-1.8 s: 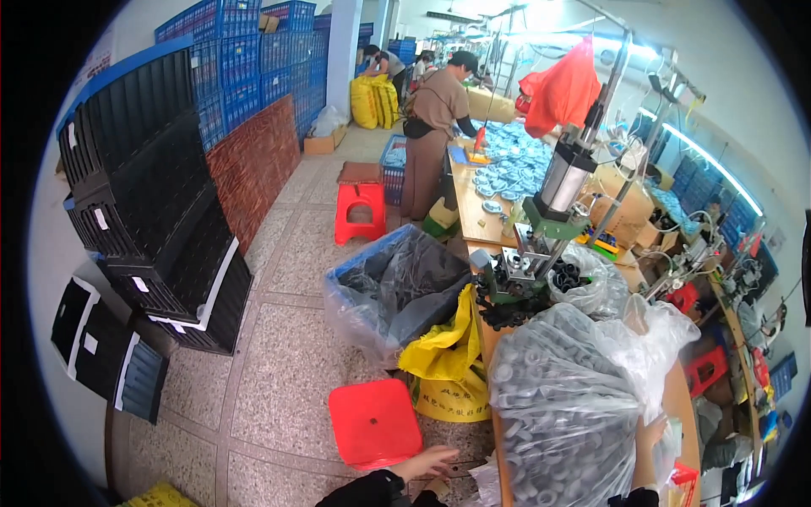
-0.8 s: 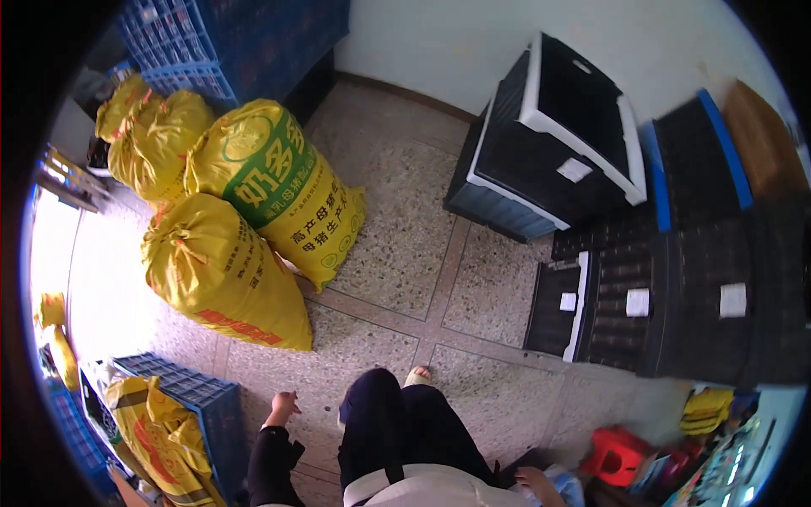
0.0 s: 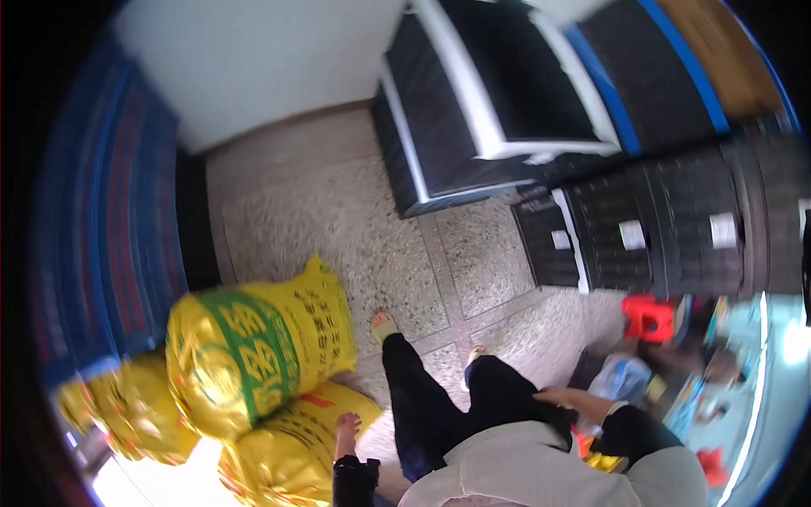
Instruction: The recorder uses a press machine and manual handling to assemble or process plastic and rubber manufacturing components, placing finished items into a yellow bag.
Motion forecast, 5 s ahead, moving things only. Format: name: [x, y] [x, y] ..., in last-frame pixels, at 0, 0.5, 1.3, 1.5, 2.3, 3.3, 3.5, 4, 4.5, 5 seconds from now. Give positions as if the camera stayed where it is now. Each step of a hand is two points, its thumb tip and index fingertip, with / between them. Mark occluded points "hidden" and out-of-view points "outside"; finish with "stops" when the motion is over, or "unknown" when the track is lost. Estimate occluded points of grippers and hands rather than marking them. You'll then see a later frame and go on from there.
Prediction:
blue crate with clear plastic liner: [621, 380] [621, 380] [621, 380] [621, 380] [621, 380] [621, 380] [621, 380] [621, 380] [615, 396] [620, 398]
left hand: [348, 413]/[351, 413] [319, 318]/[315, 317] [537, 321]/[536, 315] [589, 352]/[586, 350] [565, 467]/[563, 464] [598, 369]/[595, 366] [615, 343]/[610, 339] [611, 367]/[602, 359] [601, 356]/[598, 356] [616, 380]/[614, 370]
right hand: [527, 399]/[532, 403] [506, 445]/[491, 445] [487, 474]/[478, 473] [509, 477]/[502, 473] outside [532, 472]/[529, 470] [566, 449]/[562, 448] [589, 426]/[581, 428] [578, 421]/[575, 425] [597, 441]/[594, 441]

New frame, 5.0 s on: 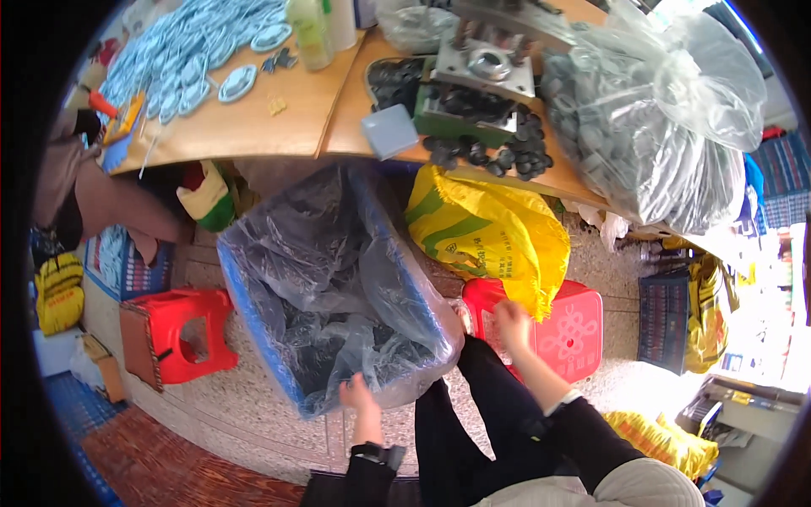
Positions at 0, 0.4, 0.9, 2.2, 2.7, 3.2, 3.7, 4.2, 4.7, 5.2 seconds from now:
blue crate with clear plastic liner: [336, 292] [323, 249] stops
open yellow woven sack: [494, 238] [503, 243] [452, 223] [463, 256] [457, 260] [455, 259] [457, 262] [455, 263] [450, 265] [445, 262]
pile of black rubber discs: [530, 142] [530, 142] [530, 142] [530, 142] [530, 142] [530, 142] [530, 142] [530, 142] [530, 142] [511, 126]
left hand: [357, 373]/[345, 378] [524, 225]/[479, 204] [365, 221]/[356, 197] [411, 223]/[383, 196] [414, 222]/[386, 196] [412, 226]/[385, 200] [409, 229]/[383, 206] [410, 223]/[384, 201] [403, 228]/[378, 205] [410, 220]/[387, 196]
right hand: [499, 307]/[500, 305] [553, 260]/[558, 245] [565, 226]/[566, 216] [529, 87]/[531, 71] [516, 70]/[525, 59] [508, 77]/[515, 72] [516, 69]/[522, 64] [519, 59]/[527, 59] [506, 57]/[517, 48] [503, 88]/[509, 82]

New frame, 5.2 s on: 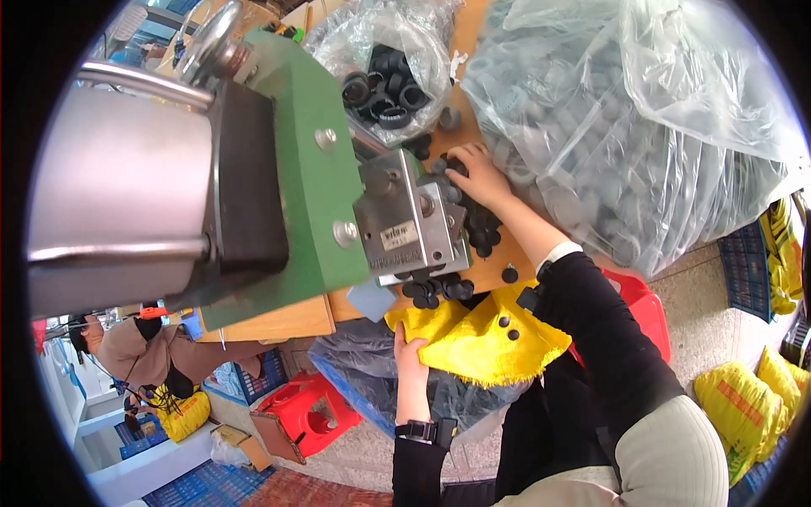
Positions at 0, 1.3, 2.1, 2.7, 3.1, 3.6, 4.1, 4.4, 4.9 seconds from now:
open yellow woven sack: [482, 337] [499, 332] [488, 335] stops
pile of black rubber discs: [476, 215] [489, 239] [489, 239] [489, 239] [489, 239] [493, 252] [478, 317] hidden hidden
left hand: [425, 342]/[405, 318] [432, 351]/[413, 323] [422, 353]/[403, 329] [427, 358]/[406, 335] [425, 364]/[404, 342] [429, 361]/[410, 339] stops
right hand: [449, 174]/[453, 158] [455, 342]/[448, 326] [564, 329]/[591, 312] [575, 290]/[573, 287] [526, 293]/[533, 260] [473, 221]/[470, 197] [482, 322]/[469, 310] [507, 208]/[508, 186] [518, 279]/[507, 260]

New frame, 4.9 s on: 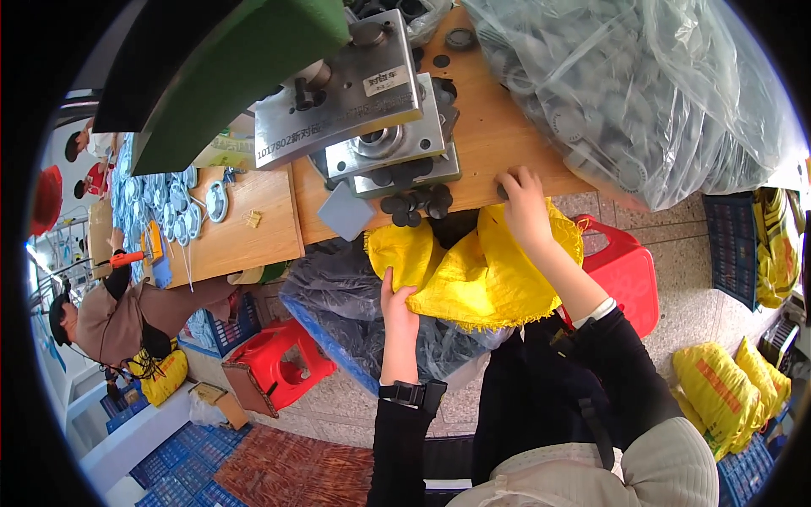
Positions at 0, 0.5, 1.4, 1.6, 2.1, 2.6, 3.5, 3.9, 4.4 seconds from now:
open yellow woven sack: [471, 266] [477, 275] [473, 274] [471, 269] [468, 270] [456, 271] [446, 269] stops
blue-grey pedal switch with cable: [346, 212] [346, 212] [346, 212] [346, 212] [343, 212] [285, 222] [244, 245] stops
pile of black rubber discs: [416, 204] [428, 203] [445, 207] [439, 198] hidden hidden hidden hidden hidden
right hand: [511, 201]/[501, 179] [406, 241]/[383, 223] [429, 237]/[428, 215] [440, 224]/[441, 196] [376, 232]/[344, 215] [310, 230]/[275, 196] [324, 140]/[338, 97] [276, 162]/[268, 146] [272, 229]/[264, 222]

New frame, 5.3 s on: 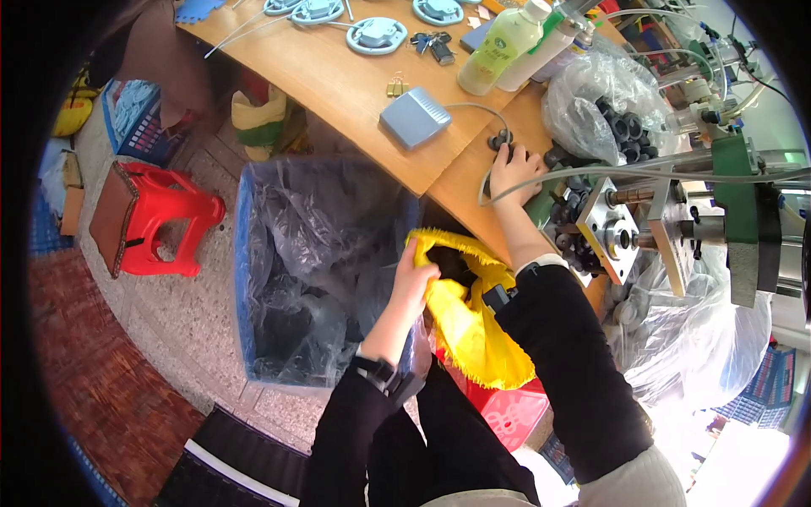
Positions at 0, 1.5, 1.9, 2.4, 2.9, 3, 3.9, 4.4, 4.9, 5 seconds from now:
pile of black rubber discs: [509, 158] [496, 181] [485, 158] [483, 248] hidden hidden hidden hidden hidden hidden
left hand: [438, 272]/[421, 238] [441, 253]/[431, 212] [437, 255]/[427, 214] [440, 249]/[430, 211] [440, 255]/[431, 215] [439, 255]/[428, 216] [443, 261]/[426, 221] [447, 257]/[433, 217] [445, 255]/[431, 215] [440, 256]/[426, 216]
right hand: [503, 150]/[516, 150] [489, 166]/[519, 154] [470, 146]/[495, 128] [473, 245]/[468, 229] [481, 294]/[490, 271] [485, 295]/[486, 277] [551, 161]/[556, 140] [512, 166]/[524, 156] [479, 290]/[478, 261] [480, 285]/[479, 256]

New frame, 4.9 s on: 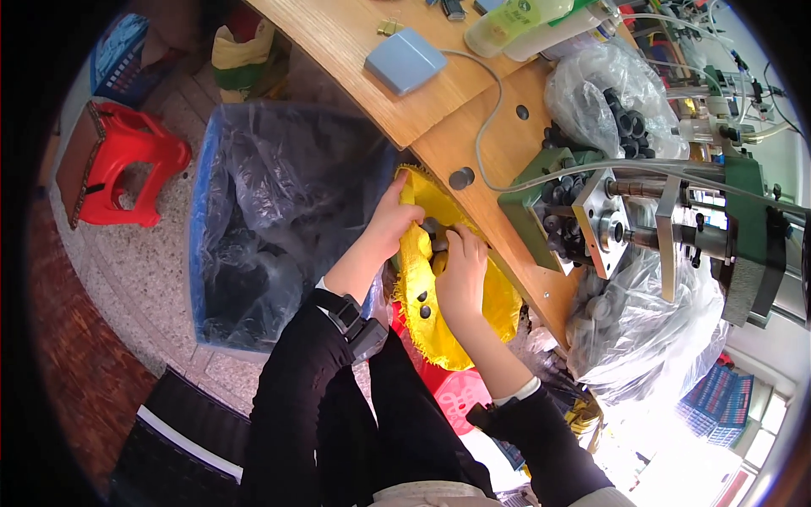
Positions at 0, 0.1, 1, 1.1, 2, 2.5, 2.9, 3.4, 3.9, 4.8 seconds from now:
open yellow woven sack: [450, 273] [445, 274] [448, 274] [452, 275] [450, 283] [460, 286] [454, 285] [457, 289] stops
left hand: [422, 218]/[412, 174] [416, 218]/[406, 174] [417, 222]/[407, 176] [419, 223]/[408, 176] [414, 226]/[405, 179] [423, 232]/[417, 185] [428, 226]/[419, 180] [426, 228]/[421, 181] [435, 227]/[433, 182] [430, 230]/[426, 185]
right hand: [455, 261]/[458, 229] [458, 256]/[461, 223] [499, 145]/[510, 126] [516, 107]/[530, 97] [502, 265]/[509, 244] [553, 209]/[557, 207] [528, 239]/[542, 225] [552, 230]/[567, 218] [470, 285]/[482, 266] [534, 291]/[560, 277]

